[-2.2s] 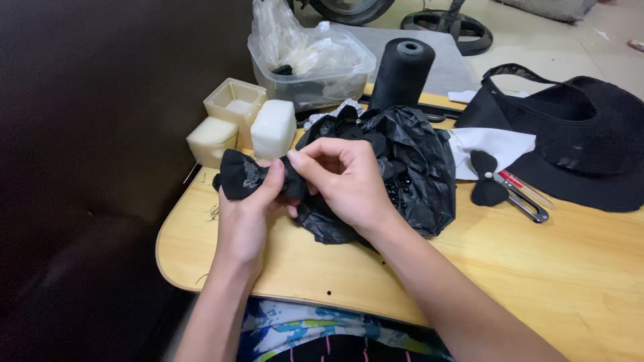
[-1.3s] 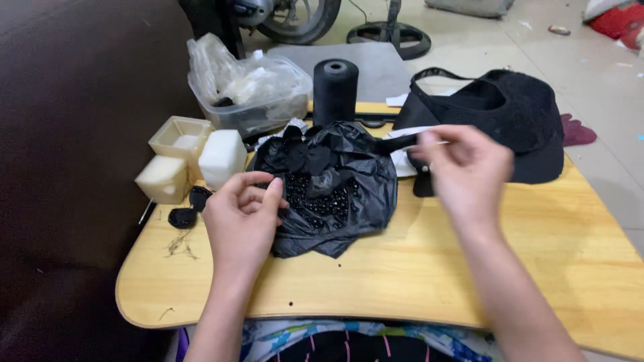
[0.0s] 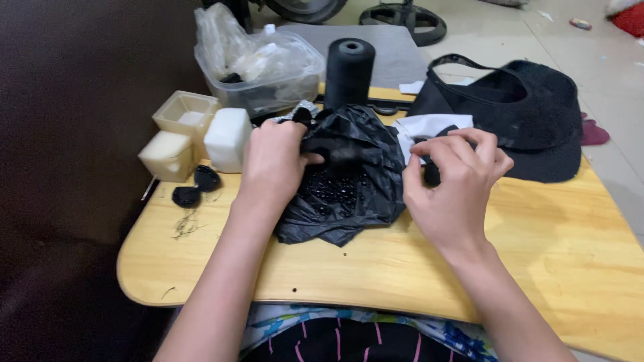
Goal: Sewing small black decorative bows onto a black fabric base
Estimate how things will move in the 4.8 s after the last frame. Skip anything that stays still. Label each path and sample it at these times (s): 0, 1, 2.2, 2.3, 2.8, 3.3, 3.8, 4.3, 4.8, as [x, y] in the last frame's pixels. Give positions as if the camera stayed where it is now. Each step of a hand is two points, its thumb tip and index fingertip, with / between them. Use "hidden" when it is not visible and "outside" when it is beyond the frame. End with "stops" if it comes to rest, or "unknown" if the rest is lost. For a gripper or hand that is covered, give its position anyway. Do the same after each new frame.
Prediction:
black fabric bow with small bead: [328, 152] [317, 128] [304, 142] [305, 141] [309, 142] [315, 151] [304, 153] [312, 151] [315, 152]
left hand: [310, 162]/[299, 146] [308, 135]/[292, 142] [293, 138]/[289, 136] [293, 140]/[292, 138] [304, 148]/[297, 142] [320, 154]/[307, 152] [298, 157]/[288, 150] [302, 150]/[307, 151] [307, 152]/[309, 154]
right hand: [414, 158]/[412, 152] [322, 142]/[326, 114] [310, 144]/[311, 144] [315, 145]/[313, 151] [320, 142]/[319, 149] [322, 146]/[324, 154] [335, 149]/[339, 154] [316, 150]/[313, 151] [318, 152]/[317, 153]

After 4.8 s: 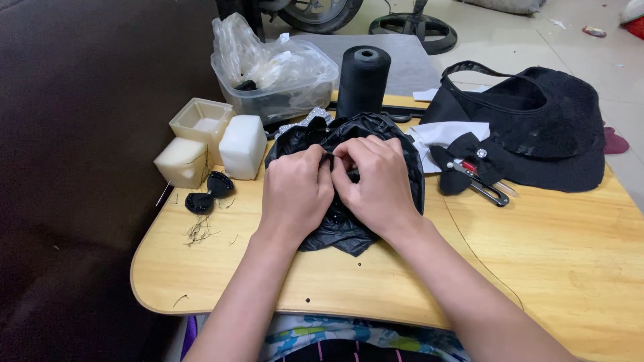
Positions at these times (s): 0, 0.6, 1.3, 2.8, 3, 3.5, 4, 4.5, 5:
black fabric bow with small bead: [331, 161] [328, 162] [337, 159] [345, 145] [333, 153] [348, 147] [341, 166] [357, 134] [348, 144]
left hand: [323, 161]/[325, 163] [332, 164]/[331, 155] [324, 153]/[330, 147] [331, 174]/[326, 162] [328, 169]/[320, 169] [335, 166]/[324, 140] [329, 148]/[337, 149] [346, 146]/[323, 122] [329, 143]/[333, 180]
right hand: [335, 161]/[334, 162] [337, 155]/[335, 162] [334, 146]/[340, 155] [366, 125]/[371, 137] [337, 140]/[345, 153] [361, 126]/[365, 138] [342, 141]/[342, 161] [376, 113]/[363, 131] [368, 123]/[356, 143]

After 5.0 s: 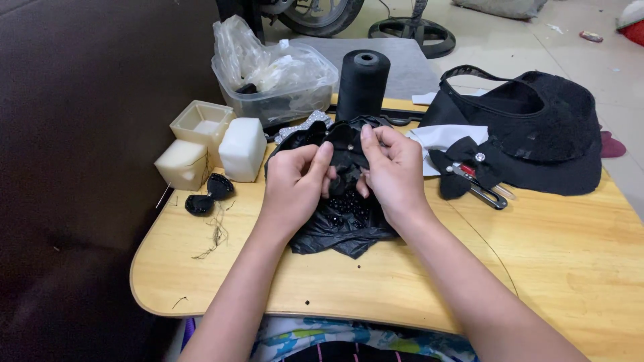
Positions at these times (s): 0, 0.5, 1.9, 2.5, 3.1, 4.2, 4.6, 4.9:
black fabric bow with small bead: [348, 147] [306, 161] [258, 186] [238, 190] [205, 200] [213, 211] [213, 212] [196, 213]
left hand: [329, 145]/[333, 182] [260, 154]/[268, 143] [192, 183]/[215, 190] [214, 188]/[224, 179] [187, 178]/[195, 178] [233, 203]/[217, 189] [227, 204]/[212, 190] [211, 203]/[195, 187]
right hand: [368, 126]/[356, 145] [318, 140]/[310, 154] [266, 155]/[264, 183] [244, 162]/[240, 191] [222, 198]/[225, 181] [241, 191]/[235, 201] [240, 191]/[237, 199] [253, 179]/[248, 184]

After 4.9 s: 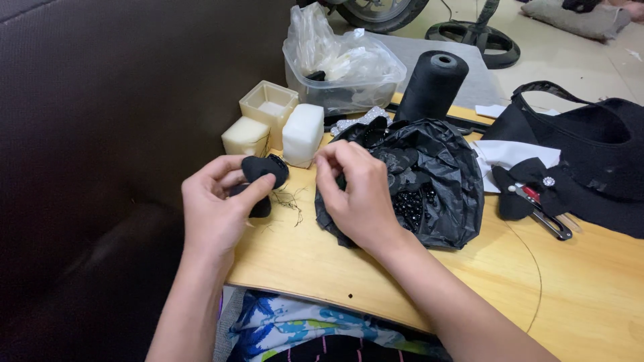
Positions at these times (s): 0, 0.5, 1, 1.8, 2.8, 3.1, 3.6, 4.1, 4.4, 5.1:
black fabric bow with small bead: [258, 185] [251, 186] [269, 189] [268, 198] [269, 202] [268, 204] [271, 205] [268, 202] [264, 197] [270, 173]
left hand: [274, 177]/[260, 159] [264, 179]/[252, 162] [274, 175]/[258, 161] [290, 202]/[275, 182] [283, 193]/[281, 187] [280, 195]/[279, 189] [283, 200]/[291, 194] [278, 199]/[285, 191] [283, 198]/[282, 188] [281, 179]/[268, 160]
right hand: [320, 160]/[314, 164] [344, 148]/[337, 147] [290, 187]/[288, 189] [289, 187]/[286, 173] [292, 184]/[288, 192] [304, 174]/[297, 178] [287, 184]/[285, 188] [300, 171]/[299, 178] [294, 187]/[289, 195] [313, 163]/[300, 170]

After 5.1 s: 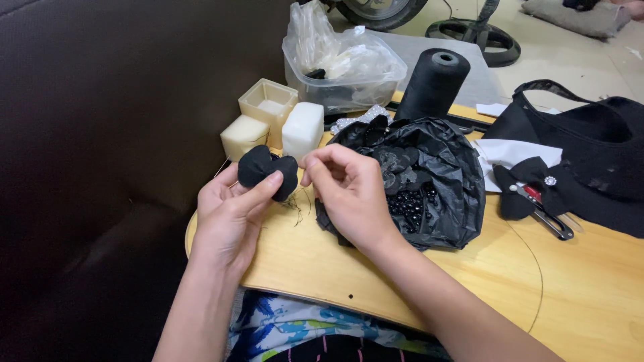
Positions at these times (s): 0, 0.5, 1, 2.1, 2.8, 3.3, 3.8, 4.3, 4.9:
black fabric bow with small bead: [269, 172] [277, 180] [276, 181] [261, 178] [270, 183] [279, 191] [283, 201] [272, 203] [286, 208]
left hand: [280, 177]/[267, 159] [295, 188]/[278, 166] [293, 193]/[276, 168] [279, 189]/[263, 164] [283, 198]/[272, 169] [291, 209]/[283, 176] [292, 220]/[290, 185] [283, 201]/[280, 190] [304, 210]/[298, 197]
right hand: [312, 161]/[299, 169] [303, 166]/[298, 168] [323, 153]/[317, 164] [319, 164]/[315, 167] [308, 167]/[297, 168] [299, 177]/[289, 177] [299, 178]/[290, 177] [305, 172]/[296, 175] [297, 181]/[290, 180]

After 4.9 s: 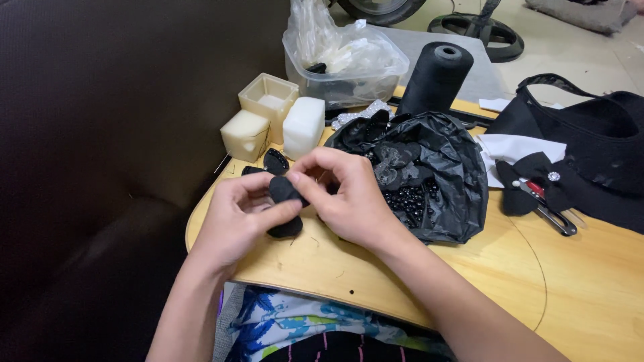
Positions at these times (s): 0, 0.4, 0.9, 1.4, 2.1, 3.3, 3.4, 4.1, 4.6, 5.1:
black fabric bow with small bead: [286, 205] [279, 199] [278, 199] [266, 196] [273, 198] [277, 175] [276, 176] [277, 182] [280, 190] [281, 194]
left hand: [304, 208]/[298, 194] [286, 186]/[284, 187] [284, 183]/[284, 190] [266, 175]/[270, 178] [276, 179]/[277, 178] [245, 156]/[269, 167] [253, 157]/[272, 161] [263, 172]/[263, 166] [265, 168]/[268, 161] [268, 169]/[264, 166]
right hand: [297, 178]/[290, 177] [298, 177]/[287, 178] [296, 178]/[289, 180] [329, 151]/[321, 155] [286, 188]/[282, 171] [298, 166]/[300, 144] [297, 167]/[298, 144] [295, 172]/[294, 152] [297, 175]/[293, 154] [295, 178]/[292, 158]

